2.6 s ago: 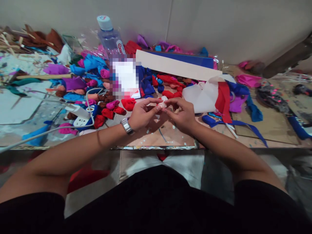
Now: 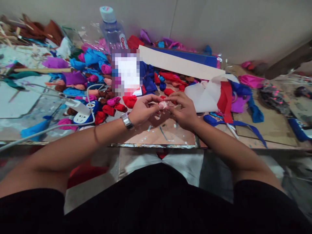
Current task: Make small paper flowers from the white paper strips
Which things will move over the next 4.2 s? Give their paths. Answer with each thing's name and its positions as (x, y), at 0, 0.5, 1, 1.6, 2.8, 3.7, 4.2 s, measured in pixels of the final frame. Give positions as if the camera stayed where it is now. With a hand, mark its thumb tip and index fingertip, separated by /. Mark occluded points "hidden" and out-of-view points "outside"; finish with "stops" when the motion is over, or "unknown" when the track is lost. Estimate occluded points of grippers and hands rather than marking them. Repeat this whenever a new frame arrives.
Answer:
small white paper flower: (163, 105) (163, 104) (163, 106) (165, 105) (166, 111) (167, 115) (167, 114)
left hand: (167, 106)/(162, 103) (165, 104)/(162, 100) (166, 107)/(165, 103) (168, 110)/(163, 100) (167, 115)/(171, 106) (168, 118)/(171, 111) (166, 115)/(169, 108)
right hand: (165, 108)/(164, 101) (167, 108)/(167, 107) (165, 109)/(166, 103) (165, 108)/(165, 102) (163, 116)/(162, 117) (162, 122)/(160, 122) (162, 121)/(162, 124)

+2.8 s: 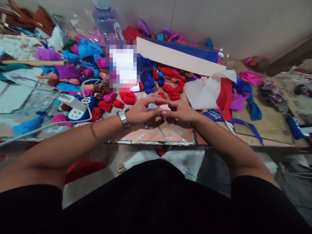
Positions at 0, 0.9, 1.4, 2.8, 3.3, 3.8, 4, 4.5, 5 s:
small white paper flower: (164, 108) (165, 112) (165, 111) (165, 110) (164, 108) (166, 102) (166, 104) (164, 102) (164, 100)
left hand: (164, 112)/(169, 103) (166, 115)/(169, 108) (164, 112)/(167, 105) (166, 111)/(166, 105) (164, 108)/(163, 103) (166, 109)/(163, 101) (165, 107)/(161, 105) stops
right hand: (161, 113)/(160, 114) (160, 119)/(158, 119) (159, 118)/(160, 121) (159, 115)/(159, 117) (161, 117)/(161, 118) (160, 109)/(161, 110) (158, 111)/(160, 112) (160, 105)/(163, 106) (161, 105)/(163, 106)

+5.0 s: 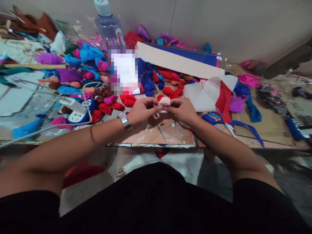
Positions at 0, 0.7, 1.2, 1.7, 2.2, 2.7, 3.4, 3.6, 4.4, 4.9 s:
small white paper flower: (165, 103) (160, 99) (162, 99) (162, 100) (162, 103) (162, 102) (164, 104) (163, 107) (163, 108) (164, 111)
left hand: (166, 108)/(160, 108) (163, 102)/(158, 105) (164, 104)/(161, 107) (165, 108)/(161, 108) (164, 112)/(161, 105) (165, 112)/(161, 103) (165, 112)/(161, 101) (161, 114)/(161, 102) (165, 107)/(159, 98) (164, 110)/(158, 110)
right hand: (161, 107)/(163, 108) (166, 106)/(169, 100) (163, 108)/(162, 106) (162, 110)/(171, 103) (161, 111)/(167, 94) (160, 111)/(165, 95) (161, 112)/(163, 97) (161, 111)/(164, 104) (160, 111)/(163, 111) (161, 108)/(162, 106)

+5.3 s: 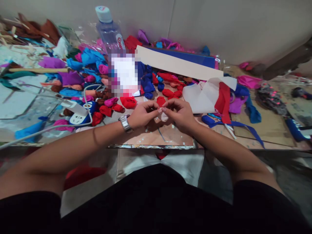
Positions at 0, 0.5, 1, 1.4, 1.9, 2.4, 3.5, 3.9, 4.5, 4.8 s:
small white paper flower: (163, 114) (162, 114) (162, 112) (162, 113) (159, 115) (159, 110) stops
left hand: (165, 111)/(160, 113) (163, 109)/(159, 110) (164, 108)/(160, 109) (166, 108)/(159, 109) (164, 110)/(158, 108) (165, 112)/(159, 106) (166, 115)/(160, 108) (165, 109)/(163, 111) (163, 105)/(162, 107) (162, 106)/(161, 105)
right hand: (160, 109)/(162, 108) (162, 110)/(159, 108) (162, 108)/(161, 106) (160, 109)/(162, 109) (161, 111)/(158, 105) (160, 112)/(159, 109) (160, 110)/(160, 108) (162, 108)/(160, 105) (161, 111)/(159, 106) (167, 110)/(157, 105)

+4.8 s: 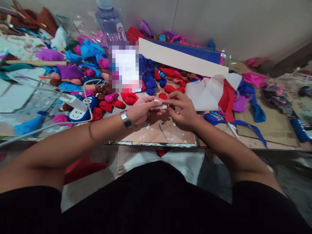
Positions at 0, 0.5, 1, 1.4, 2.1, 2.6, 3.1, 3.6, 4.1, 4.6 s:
left hand: (164, 103)/(163, 102) (163, 103)/(163, 102) (164, 106)/(164, 106) (165, 106)/(164, 108) (171, 111)/(168, 112) (169, 110)/(165, 113) (169, 112)/(165, 113) (167, 111)/(163, 107) (166, 112)/(161, 110) (166, 107)/(163, 108)
right hand: (169, 107)/(159, 101) (170, 109)/(161, 106) (165, 110)/(162, 109) (165, 111)/(161, 109) (164, 109)/(162, 102) (163, 109)/(164, 105) (163, 107)/(164, 106) (163, 107)/(164, 104) (163, 107)/(164, 107) (165, 109)/(160, 107)

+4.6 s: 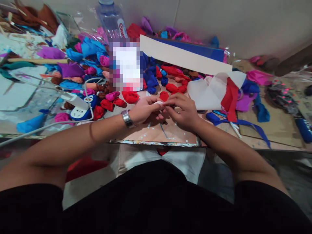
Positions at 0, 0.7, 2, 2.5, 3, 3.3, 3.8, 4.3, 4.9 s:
left hand: (168, 106)/(164, 107) (172, 108)/(164, 99) (164, 105)/(162, 102) (162, 107)/(163, 102) (162, 108)/(163, 103) (169, 110)/(166, 100) (170, 105)/(166, 100) (170, 105)/(165, 100) (169, 106)/(164, 97)

